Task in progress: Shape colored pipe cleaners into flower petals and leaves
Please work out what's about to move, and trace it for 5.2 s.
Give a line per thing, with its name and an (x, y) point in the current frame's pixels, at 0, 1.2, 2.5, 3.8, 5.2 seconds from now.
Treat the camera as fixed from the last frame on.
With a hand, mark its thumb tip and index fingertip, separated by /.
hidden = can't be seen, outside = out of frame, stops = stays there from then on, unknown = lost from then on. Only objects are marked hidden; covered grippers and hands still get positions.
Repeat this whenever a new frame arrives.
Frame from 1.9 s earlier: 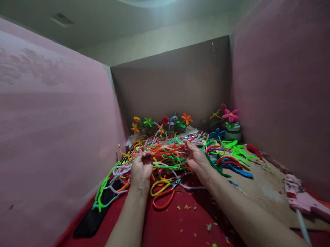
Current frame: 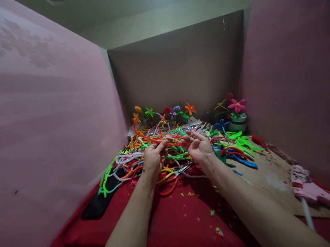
red pipe cleaner: (165, 142) (153, 137) (198, 122) (191, 126) (189, 149)
scissors with red and yellow handles: (172, 176) (172, 176) (188, 162) (184, 156) (160, 144)
left hand: (168, 141)/(167, 142) (167, 143)/(164, 146) (179, 166)/(186, 155) (193, 160)/(192, 155) (162, 139)/(160, 138)
right hand: (190, 133)/(187, 133) (171, 157)/(170, 159) (211, 151)/(209, 151) (207, 154)/(207, 156) (208, 162)/(210, 163)

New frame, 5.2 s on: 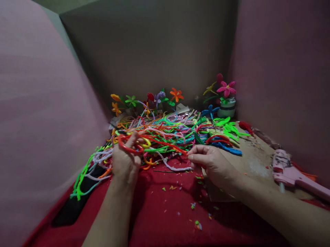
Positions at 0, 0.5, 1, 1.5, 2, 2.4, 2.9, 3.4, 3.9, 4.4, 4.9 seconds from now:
red pipe cleaner: (168, 143) (170, 132) (171, 134) (171, 134) (171, 134) (172, 130) (164, 138) (172, 138) (182, 129) (161, 132) (140, 131)
scissors with red and yellow handles: (131, 141) (176, 153) (176, 153) (175, 153) (175, 155) (167, 155) (157, 175) stops
left hand: (136, 133)/(133, 133) (170, 158)/(176, 148) (169, 157)/(174, 147) (169, 158)/(173, 147) (169, 159)/(172, 149) (163, 160)/(169, 152) (162, 155)/(164, 153) (141, 136)/(144, 135) (156, 141)/(157, 140) (160, 135)/(162, 135) (148, 130)/(149, 131)
right hand: (188, 157)/(190, 158) (195, 147)/(196, 149) (196, 147)/(196, 148) (197, 148)/(194, 147) (196, 148)/(195, 150) (197, 144)/(197, 145) (192, 146)/(192, 149) (199, 142)/(193, 137) (178, 133)/(176, 135) (167, 150)/(168, 154) (154, 142)/(154, 144)

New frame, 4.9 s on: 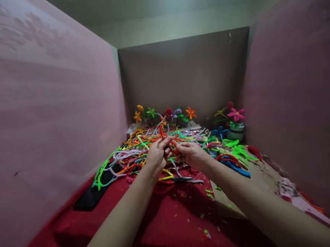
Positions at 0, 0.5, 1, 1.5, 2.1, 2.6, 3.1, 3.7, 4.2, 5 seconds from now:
red pipe cleaner: (166, 137) (161, 142) (162, 144) (163, 148) (163, 147) (168, 148) (168, 146) (169, 145) (170, 145) (174, 144)
left hand: (173, 137)/(171, 138) (166, 141)/(166, 144) (169, 143)/(169, 144) (162, 139)/(162, 141) (151, 134)/(153, 135) (173, 149)/(170, 149) (174, 151)/(170, 152) (173, 151)/(170, 154) (173, 150)/(169, 150) (171, 151)/(173, 149)
right hand: (177, 147)/(174, 149) (167, 153)/(170, 154) (168, 154)/(168, 154) (166, 159)/(168, 162) (167, 158)/(169, 161) (173, 152)/(171, 155) (172, 154)/(170, 156) (172, 155)/(171, 157) (172, 155)/(172, 157) (174, 154)/(175, 156)

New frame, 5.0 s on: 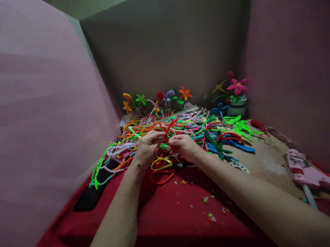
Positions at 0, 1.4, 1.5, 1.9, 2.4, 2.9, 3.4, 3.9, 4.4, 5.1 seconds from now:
red pipe cleaner: (168, 131) (163, 134) (164, 134) (166, 135) (168, 135) (158, 126) (155, 130) (159, 124) (161, 124) (155, 133)
left hand: (165, 139)/(167, 136) (165, 142)/(167, 140) (164, 141)/(167, 139) (164, 142)/(168, 142) (160, 143)/(162, 146) (159, 127)/(158, 131) (158, 136)/(159, 139) (160, 130)/(156, 135) (155, 132)/(160, 131) (152, 136)/(158, 139)
right hand: (168, 142)/(170, 143) (167, 145)/(166, 145) (167, 145)/(167, 145) (167, 145)/(167, 146) (165, 143)/(165, 147) (162, 131)/(162, 137) (158, 138)/(162, 143) (160, 136)/(160, 143) (158, 132)/(159, 137) (160, 132)/(157, 132)

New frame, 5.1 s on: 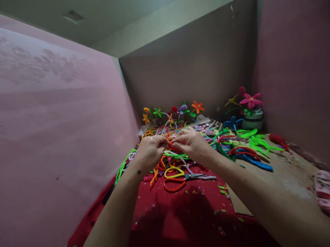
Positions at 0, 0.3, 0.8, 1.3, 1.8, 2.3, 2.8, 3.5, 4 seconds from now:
red pipe cleaner: (170, 143) (172, 145) (173, 142) (173, 143) (172, 142) (176, 139) (175, 140) stops
left hand: (167, 146)/(172, 149) (172, 145)/(172, 148) (173, 139)/(170, 140) (175, 139)/(172, 141) (173, 138)/(171, 140) (176, 134)/(176, 140) (174, 138)/(174, 139) (174, 142)/(174, 140) (175, 144)/(175, 142)
right hand: (174, 143)/(171, 143) (174, 148)/(172, 152) (172, 143)/(174, 147) (172, 147)/(172, 151) (172, 147)/(172, 153) (175, 142)/(176, 149) (178, 144)/(178, 153) (176, 145)/(172, 149) (176, 146)/(172, 152)

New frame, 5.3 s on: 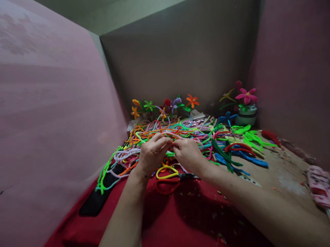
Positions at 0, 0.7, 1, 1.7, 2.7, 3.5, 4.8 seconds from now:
red pipe cleaner: (172, 143) (171, 144) (170, 144) (175, 133) (173, 135) (175, 137) (172, 133)
scissors with red and yellow handles: (175, 177) (175, 177) (175, 177) (177, 176) (154, 154) (152, 154) (169, 183)
left hand: (171, 145)/(176, 145) (169, 141)/(169, 143) (169, 141)/(168, 143) (175, 180)/(174, 176) (146, 162)/(147, 162) (140, 161)/(143, 161) (166, 158)/(167, 160)
right hand: (174, 145)/(172, 152) (170, 150)/(173, 156) (168, 150)/(170, 156) (177, 136)/(179, 146) (177, 138)/(176, 144) (177, 143)/(178, 147) (172, 140)/(174, 145)

